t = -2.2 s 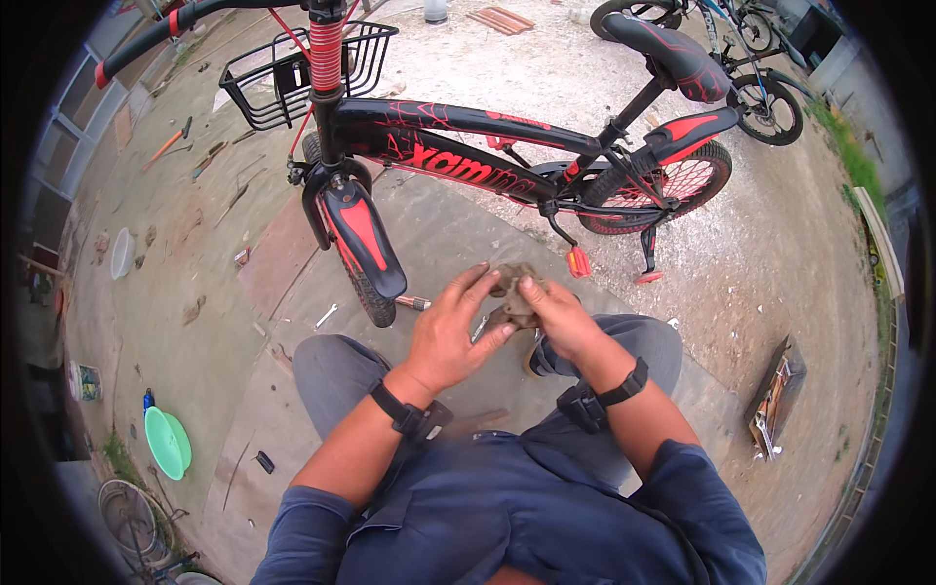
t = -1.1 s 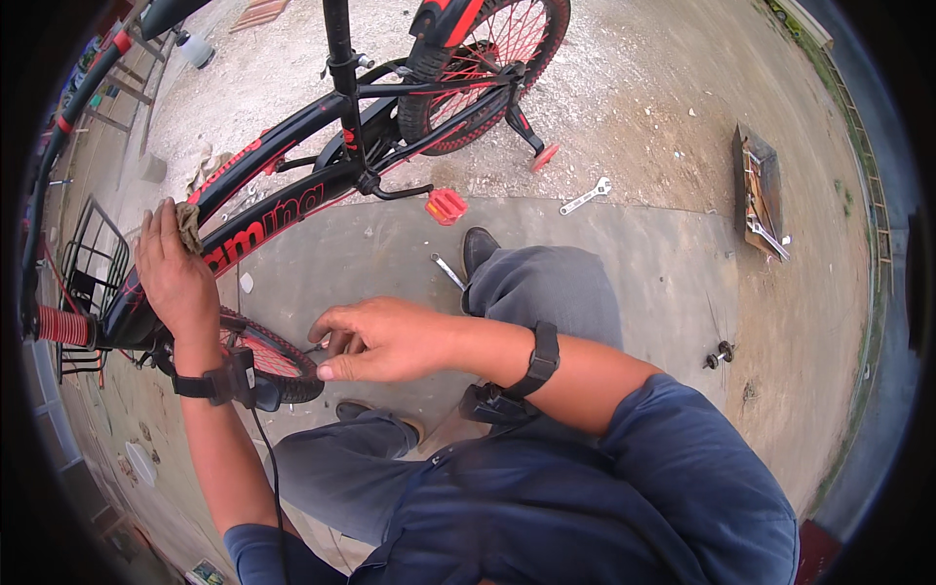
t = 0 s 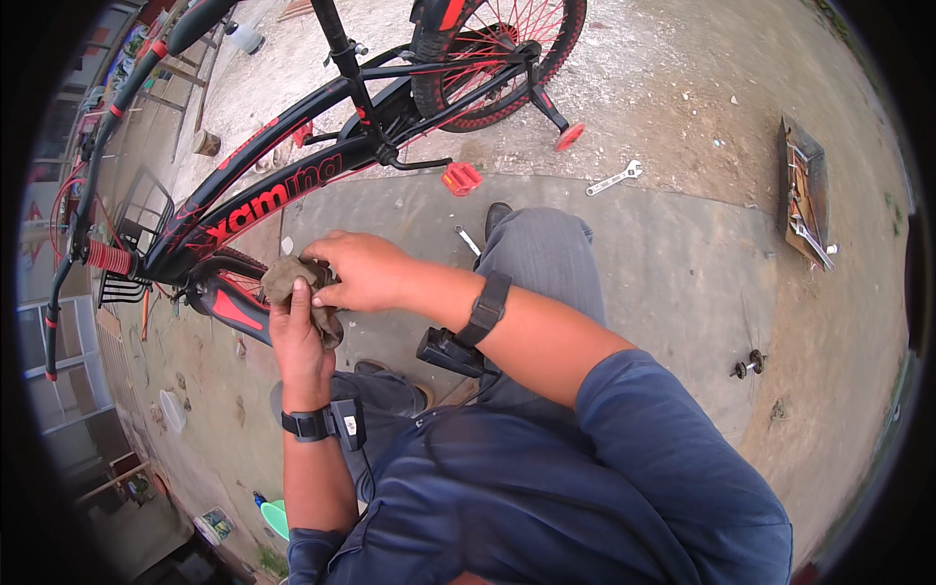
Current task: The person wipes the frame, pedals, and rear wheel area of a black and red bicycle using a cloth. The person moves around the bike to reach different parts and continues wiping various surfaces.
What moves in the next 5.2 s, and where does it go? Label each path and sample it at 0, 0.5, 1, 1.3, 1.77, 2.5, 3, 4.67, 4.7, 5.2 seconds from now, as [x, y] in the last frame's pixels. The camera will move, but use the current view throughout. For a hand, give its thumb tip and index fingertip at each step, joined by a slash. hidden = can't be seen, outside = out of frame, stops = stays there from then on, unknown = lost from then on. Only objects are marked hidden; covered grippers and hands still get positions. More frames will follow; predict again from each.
dirty brown cloth: [297, 290] [305, 294] [419, 193] [423, 148] [418, 153] [415, 147] [423, 140] [380, 244] [385, 249] [371, 285]
left hand: [300, 282]/[303, 268] [304, 289]/[309, 273] [347, 285]/[350, 277] [363, 309]/[365, 304] [387, 314]/[386, 305] [386, 316]/[385, 308] [392, 319]/[389, 311] [395, 315]/[392, 309] [392, 313]/[389, 307] [365, 277]/[363, 265]
right hand: [317, 301]/[310, 262] [326, 296]/[319, 273] [421, 187]/[435, 177] [430, 136]/[445, 132] [422, 148]/[429, 138] [419, 139]/[424, 137] [428, 133]/[436, 135] [380, 219]/[387, 211] [380, 236]/[387, 228] [361, 280]/[372, 280]

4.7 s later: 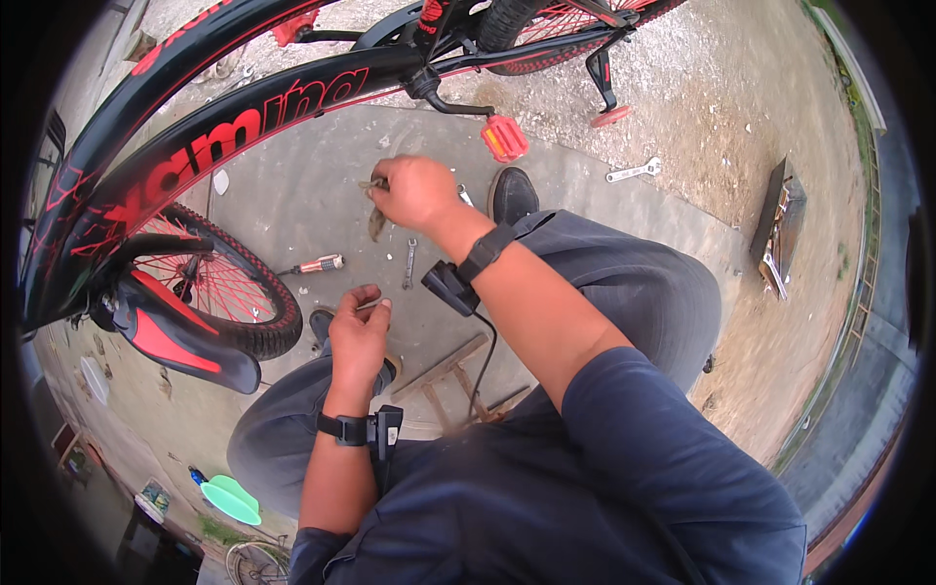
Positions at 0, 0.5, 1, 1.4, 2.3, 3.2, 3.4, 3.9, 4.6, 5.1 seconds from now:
dirty brown cloth: [377, 211] [369, 272] [359, 158] [398, 101] [397, 108] [416, 106] [417, 102] [397, 114] [444, 118] [418, 125]
red bicycle pedal: [505, 137] [505, 137] [505, 137] [505, 137] [505, 137] [505, 137] [505, 137] [505, 137] [505, 137] [460, 167]
left hand: [385, 303]/[374, 289] [363, 262]/[352, 238] [358, 148]/[337, 146] [398, 86]/[380, 94] [384, 99]/[392, 96] [393, 100]/[419, 82] [400, 95]/[427, 81] [372, 97]/[390, 99] [453, 107]/[448, 102] [438, 128]/[418, 118]
right hand: [373, 192]/[381, 181] [362, 271]/[367, 262] [671, 69]/[646, 36] [760, 94]/[729, 54] [768, 114]/[735, 62] [754, 115]/[722, 60] [747, 113]/[713, 55] [762, 107]/[727, 36] [742, 93]/[700, 40] [755, 102]/[712, 39]

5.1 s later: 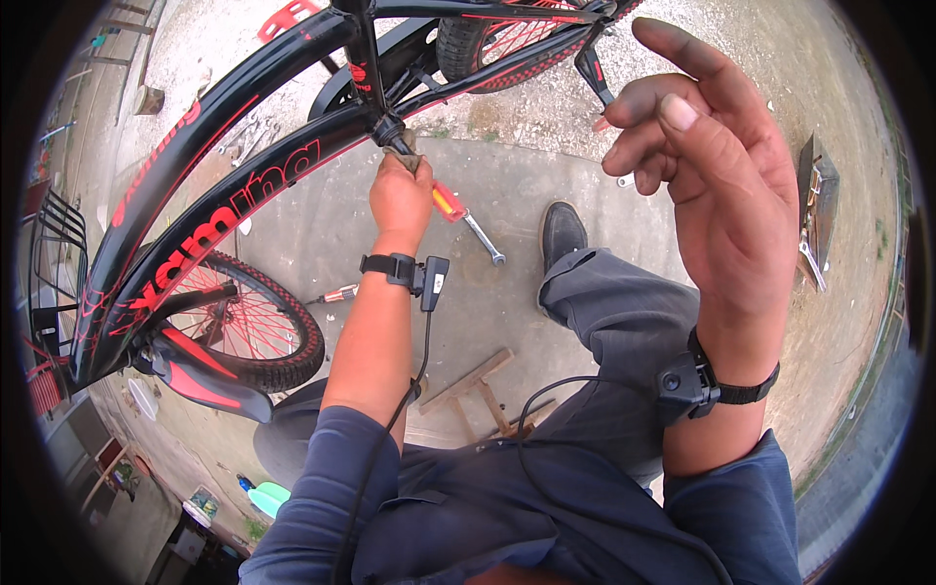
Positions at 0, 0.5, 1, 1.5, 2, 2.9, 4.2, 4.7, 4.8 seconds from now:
dirty brown cloth: [405, 161] [365, 187] [349, 216] [332, 207] [349, 187] [385, 157] [375, 157] [361, 171] [349, 186]
red bicycle pedal: [446, 200] [393, 243] [392, 245] [373, 253] [419, 215] [455, 181] [447, 176] [441, 182] [436, 182]
left hand: [424, 161]/[405, 153] [374, 200]/[374, 199] [355, 219]/[368, 211] [332, 220]/[354, 207] [370, 181]/[390, 167] [429, 165]/[432, 140] [411, 163]/[414, 142] [388, 167]/[384, 143] [345, 185]/[367, 165]
right hand: [701, 110]/[643, 25] [665, 88]/[628, 17] [649, 88]/[612, 21] unknown

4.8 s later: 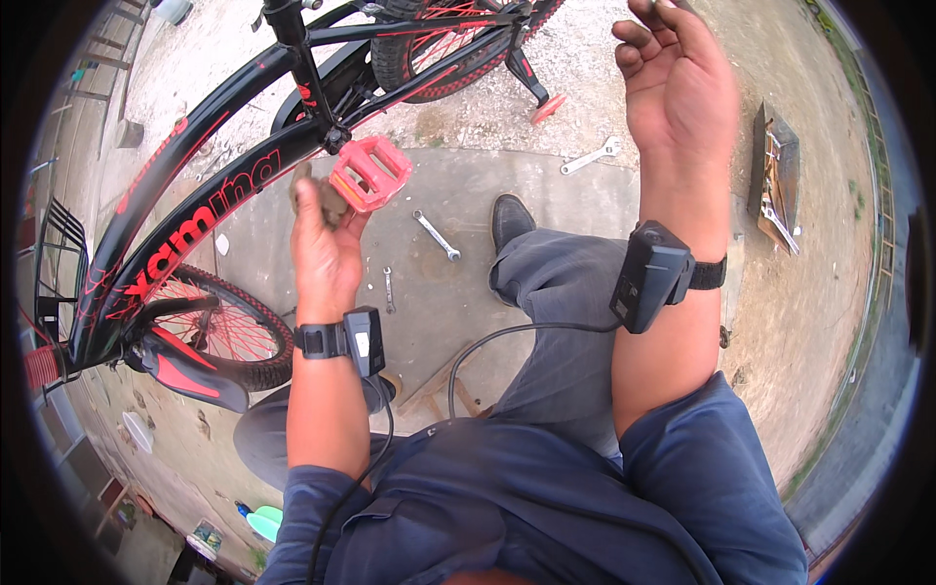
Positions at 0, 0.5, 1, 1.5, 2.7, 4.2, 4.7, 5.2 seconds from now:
dirty brown cloth: [304, 187] [336, 278] [336, 241] outside [109, 93] [90, 392] [90, 344] [199, 343]
black and red bicycle: [260, 140] [260, 140] [260, 140] [260, 140] [204, 185] [141, 359] [148, 350] [142, 364]
red bicycle pedal: [370, 173] [375, 161] [375, 161] [375, 161] [263, 283] [185, 402] stops
left hand: [300, 185]/[319, 170] [278, 280]/[338, 248] [244, 360]/[254, 314] unknown
right hand: [668, 11]/outside [351, 317]/[295, 245] [334, 250]/[319, 227] outside unknown

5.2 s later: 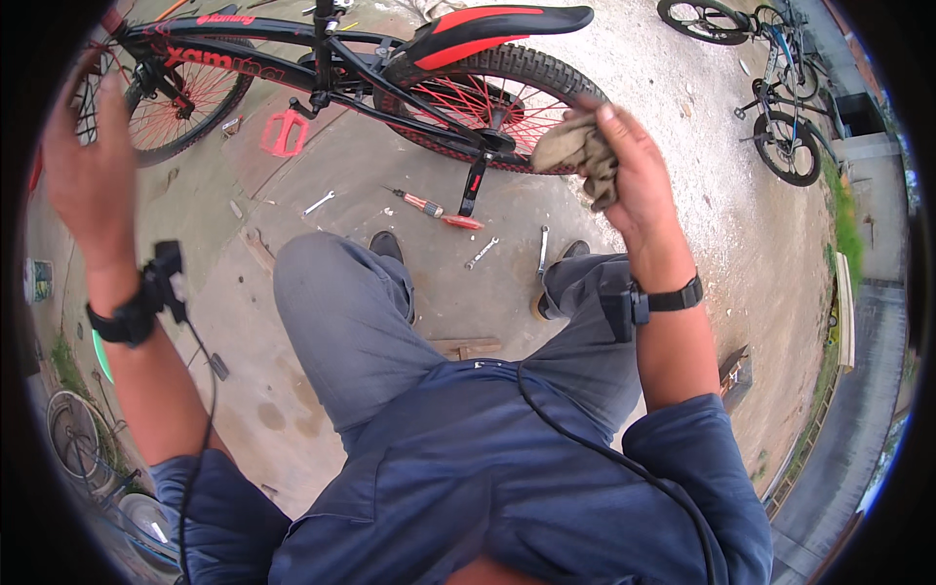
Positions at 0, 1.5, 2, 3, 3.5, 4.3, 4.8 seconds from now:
dirty brown cloth: [578, 152] [513, 162] [402, 49] [424, 21] [467, 14] [530, 34] [405, 36]
right hand: [603, 109]/[574, 101] [507, 183]/[512, 131] [615, 28]/[565, 21] [598, 38]/[557, 23] [592, 43]/[550, 30] [598, 45]/[551, 24] [591, 38]/[551, 29]

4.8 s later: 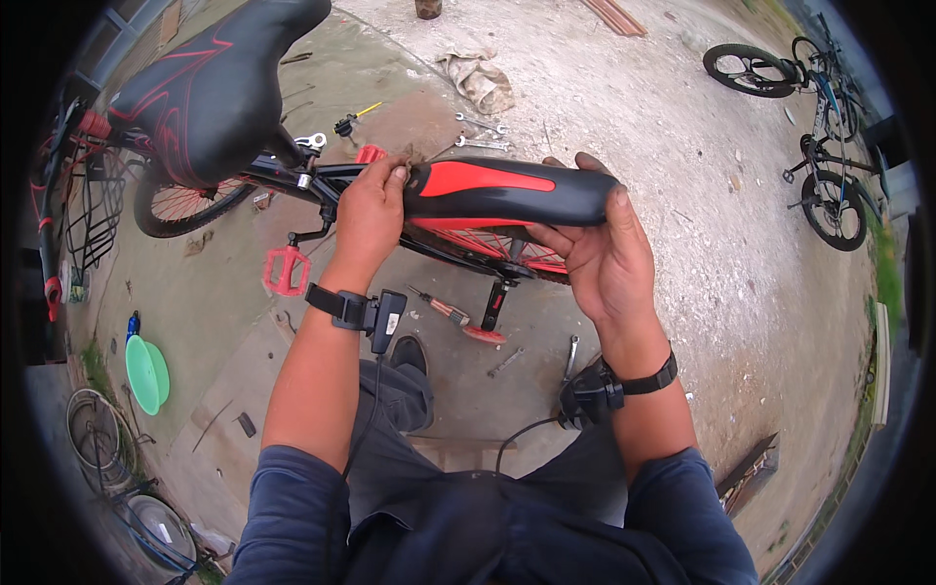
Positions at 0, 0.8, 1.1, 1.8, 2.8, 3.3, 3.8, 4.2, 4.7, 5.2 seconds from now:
dirty brown cloth: [405, 161] [488, 273] [340, 216] [457, 316] [451, 247] [509, 299] [510, 363] [537, 317] [524, 296] [513, 298]
left hand: [401, 165]/[404, 160] [479, 285]/[476, 261] [344, 222]/[331, 205] [464, 302]/[463, 288] [460, 267]/[459, 252] [503, 278]/[505, 263] [499, 347]/[500, 332] [500, 332]/[493, 314] [480, 327]/[478, 313] [475, 329]/[471, 314]
right hand: [626, 184]/[577, 160] [646, 172]/[586, 145] [644, 173]/[586, 147] [635, 179]/[585, 150] [683, 188]/[625, 161] [759, 239]/[695, 196] [531, 366]/[533, 337] [542, 307]/[546, 295] [534, 282]/[535, 284] [521, 287]/[512, 288]

